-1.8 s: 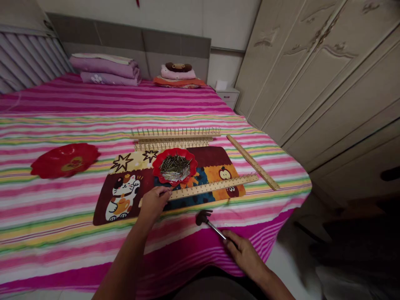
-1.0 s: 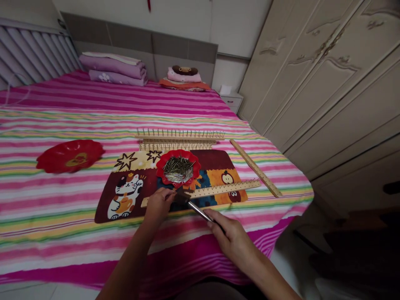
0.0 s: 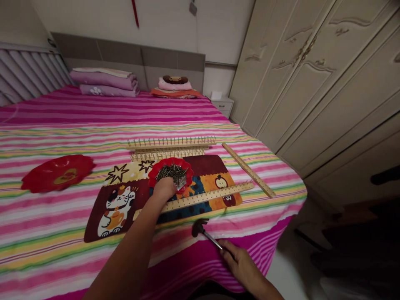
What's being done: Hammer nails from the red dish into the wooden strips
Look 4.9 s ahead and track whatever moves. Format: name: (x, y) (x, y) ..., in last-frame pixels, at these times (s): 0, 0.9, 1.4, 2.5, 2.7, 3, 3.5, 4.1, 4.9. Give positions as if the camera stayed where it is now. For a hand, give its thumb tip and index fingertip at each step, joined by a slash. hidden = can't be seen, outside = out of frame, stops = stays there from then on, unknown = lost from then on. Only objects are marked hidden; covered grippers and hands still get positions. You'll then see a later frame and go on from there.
claw hammer with metal shaft: (211, 238) (210, 239) (206, 239) (212, 241) (211, 240) (210, 238) (210, 239) (210, 240) (178, 212)
left hand: (173, 185)/(173, 188) (161, 201)/(160, 202) (160, 205)/(160, 207) (165, 191)/(167, 190) (174, 187)/(175, 188) (172, 185)/(173, 188) (155, 201)/(158, 198) (153, 202)/(153, 200) (154, 205)/(155, 208)
right hand: (221, 249)/(213, 245) (220, 251)/(214, 245) (217, 251)/(210, 244) (223, 252)/(217, 252) (222, 250)/(218, 253) (222, 250)/(217, 252) (222, 250)/(216, 250) (221, 251)/(216, 251) (191, 227)/(184, 218)

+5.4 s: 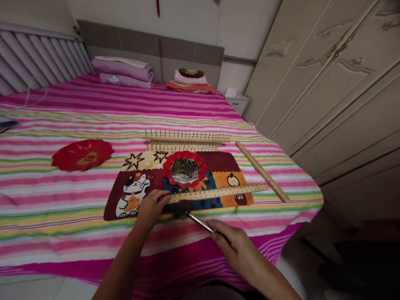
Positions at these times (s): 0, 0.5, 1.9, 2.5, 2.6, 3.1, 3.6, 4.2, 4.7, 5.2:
claw hammer with metal shaft: (199, 222) (219, 235) (217, 237) (179, 199) (179, 201) (219, 237) (219, 233) stops
left hand: (168, 196)/(169, 195) (189, 179)/(191, 179) (163, 195)/(161, 195) (162, 198)/(161, 201) (163, 198)/(161, 202) (166, 184)/(167, 181) (181, 181)/(184, 183) (183, 174)/(181, 175) (156, 188)/(154, 184) (159, 193)/(155, 192)
right hand: (214, 232)/(203, 221) (234, 249)/(226, 248) (229, 250)/(222, 245) (190, 208)/(182, 201) (193, 212)/(184, 205) (232, 248)/(223, 244) stops

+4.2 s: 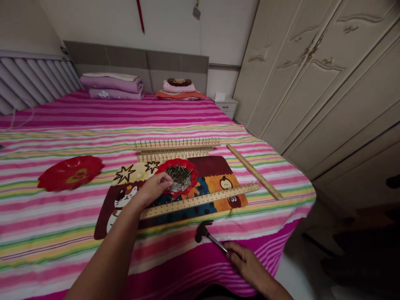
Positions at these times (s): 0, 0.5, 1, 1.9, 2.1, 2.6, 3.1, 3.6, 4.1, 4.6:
claw hammer with metal shaft: (214, 240) (214, 241) (213, 241) (168, 209) (163, 211) (218, 245) (217, 240) stops
left hand: (173, 183)/(172, 184) (146, 201)/(144, 197) (150, 205)/(146, 205) (149, 210)/(150, 211) (149, 211)/(150, 213) (149, 199)/(151, 196) (167, 188)/(171, 190) (160, 184)/(158, 184) (145, 209)/(142, 210) (145, 209)/(142, 209)
right hand: (228, 253)/(221, 254) (227, 253)/(220, 250) (226, 253)/(220, 252) (180, 221)/(172, 212) (176, 221)/(170, 214) (230, 256)/(222, 250) (229, 252)/(226, 257) (229, 252)/(223, 252) stops

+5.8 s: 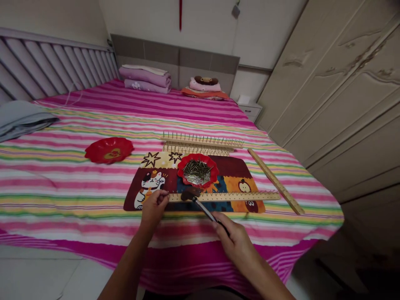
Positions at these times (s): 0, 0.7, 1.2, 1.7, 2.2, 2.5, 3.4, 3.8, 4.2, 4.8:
claw hammer with metal shaft: (204, 208) (236, 242) (234, 240) (239, 238) (241, 236) (239, 234) (242, 236) stops
long wooden strip with holes and nails: (219, 197) (199, 193) (193, 191) (185, 188) stops
left hand: (169, 195)/(168, 196) (159, 194)/(156, 190) unknown
right hand: (215, 224)/(208, 216) (247, 258)/(239, 255) (245, 256)/(238, 254) (250, 255)/(242, 251) (253, 252)/(245, 250) (251, 252)/(244, 252) (253, 250)/(249, 256) (253, 252)/(249, 257) stops

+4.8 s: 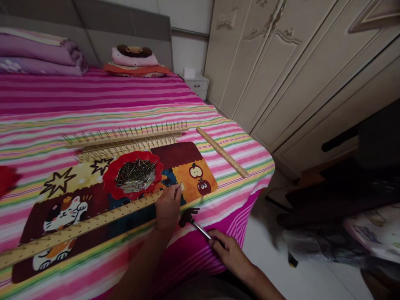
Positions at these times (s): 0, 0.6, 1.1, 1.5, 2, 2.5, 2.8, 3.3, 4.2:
claw hammer with metal shaft: (199, 228) (202, 192) (205, 222) (201, 223) stops
left hand: (180, 188)/(182, 188) (180, 188)/(182, 189) (160, 192)/(164, 190) (125, 187)/(130, 185) (127, 186)/(131, 188) (135, 184)/(134, 182) (139, 192)/(139, 186) (171, 198)/(171, 195) (174, 191)/(177, 190)
right hand: (210, 239)/(206, 243) (214, 206)/(207, 195) (215, 236)/(210, 229) (211, 236)/(207, 232) stops

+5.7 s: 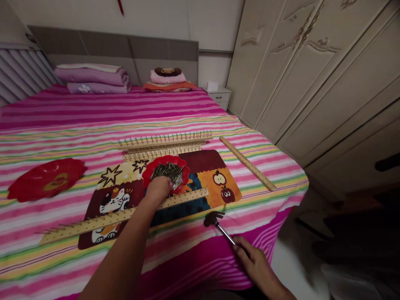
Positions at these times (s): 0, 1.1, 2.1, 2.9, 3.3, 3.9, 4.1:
claw hammer with metal shaft: (223, 231) (223, 234) (224, 214) (219, 235) stops
left hand: (171, 186)/(172, 189) (196, 194)/(195, 193) (196, 197)/(199, 195) (158, 188)/(160, 188) (164, 185)/(162, 183) (192, 199)/(192, 196) (191, 195)/(191, 192)
right hand: (234, 245)/(229, 244) (235, 246)/(230, 246) (236, 230)/(228, 219) (230, 246)/(226, 247) stops

